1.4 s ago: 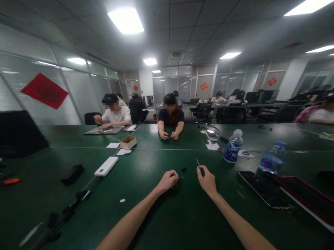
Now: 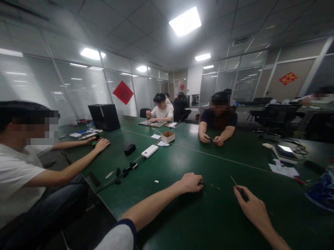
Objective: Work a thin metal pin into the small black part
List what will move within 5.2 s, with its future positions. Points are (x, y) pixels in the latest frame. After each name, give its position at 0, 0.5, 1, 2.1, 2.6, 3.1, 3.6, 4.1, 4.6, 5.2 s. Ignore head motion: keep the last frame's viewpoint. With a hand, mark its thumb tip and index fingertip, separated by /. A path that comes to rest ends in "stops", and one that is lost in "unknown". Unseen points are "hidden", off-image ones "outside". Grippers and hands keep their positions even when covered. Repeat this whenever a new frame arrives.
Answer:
thin metal pin tool with black handle: (240, 190) (236, 190) (233, 192) (233, 192) (233, 192) (233, 192) (233, 192) (233, 192) (232, 191) (233, 186)
small black plastic part: (200, 183) (152, 183) (131, 192) (126, 187) (132, 189) (133, 191) (134, 192) (132, 189) (140, 183) (204, 177)
left hand: (203, 187)/(201, 184) (158, 184)/(156, 185) (138, 191)/(136, 196) (129, 188)/(128, 185) (134, 190)/(134, 189) (133, 193)/(135, 190) (132, 192)/(136, 189) (129, 189)/(130, 189) (141, 185)/(140, 183) (207, 181)/(207, 179)
right hand: (236, 190)/(234, 189) (232, 191)/(231, 190) (231, 193)/(229, 192) (230, 192)/(227, 191) (230, 192)/(227, 191) (230, 193)/(227, 191) (230, 192)/(227, 191) (230, 193)/(227, 191) (230, 192)/(225, 190) (232, 189)/(229, 184)

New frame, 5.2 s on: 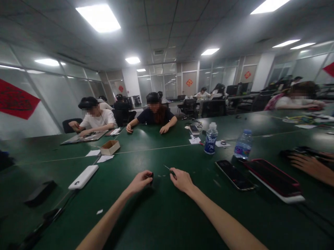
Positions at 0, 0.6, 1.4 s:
thin metal pin tool with black handle: (171, 172) (181, 171) (175, 169)
small black plastic part: (151, 177) (157, 178) (155, 177)
right hand: (172, 174)/(170, 171) (203, 158)/(212, 154) (178, 177)/(175, 167)

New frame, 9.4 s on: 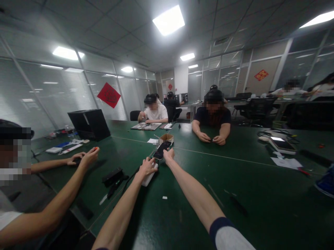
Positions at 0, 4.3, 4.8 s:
black smartphone in a light-edged case: (162, 151) (150, 160) (146, 168)
left hand: (157, 170)/(155, 163) (142, 173)/(137, 180) (144, 175)/(139, 174)
right hand: (164, 149)/(167, 149) (155, 155)/(155, 155) (148, 167)/(150, 165)

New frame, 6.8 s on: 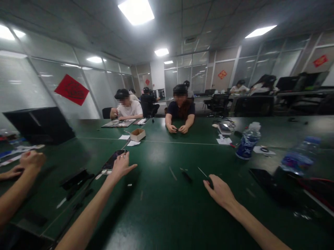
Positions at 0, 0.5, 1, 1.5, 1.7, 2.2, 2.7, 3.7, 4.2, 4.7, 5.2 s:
thin metal pin tool with black handle: (208, 179) (206, 181) (189, 169) (189, 170) (188, 171) (193, 171) (190, 172) (189, 172) (189, 172) (188, 175) (187, 176)
small black plastic part: (186, 176) (184, 175) (179, 172) (179, 171) (179, 171) (175, 162) (173, 162) (174, 164) (174, 162) (175, 164) (175, 165)
left hand: (137, 165)/(130, 153) (187, 179)/(189, 175) (183, 176)/(183, 171) (183, 174)/(186, 170) (183, 174)/(186, 171) (175, 164)/(177, 164) (175, 162)/(177, 162) (178, 166)/(180, 162) (177, 164)/(178, 165) (178, 167)/(179, 167) (179, 169)/(179, 169)
right hand: (206, 181)/(208, 186) (203, 182)/(206, 186) (183, 173)/(186, 174) (185, 172)/(185, 174) (185, 172)/(184, 174) (190, 172)/(193, 176) (189, 172)/(189, 172) (189, 172)/(187, 170) (188, 174)/(186, 171) (188, 177)/(186, 174) (189, 177)/(186, 175)

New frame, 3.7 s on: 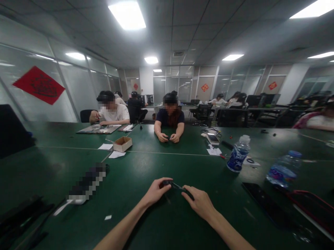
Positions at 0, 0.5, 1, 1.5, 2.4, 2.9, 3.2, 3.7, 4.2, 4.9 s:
left hand: (171, 185)/(173, 180) (170, 183)/(171, 183) (172, 187)/(172, 186) (172, 189)/(172, 188) (172, 185)/(171, 186) (172, 183)/(171, 185) (173, 185)/(171, 186) (167, 181)/(165, 174) (165, 186)/(164, 175) (163, 187)/(167, 174)
right hand: (184, 192)/(181, 189) (183, 195)/(180, 190) (183, 198)/(180, 194) (184, 199)/(180, 195) (183, 197)/(180, 196) (183, 193)/(180, 192) (184, 190)/(182, 190) (181, 196)/(179, 196) stops

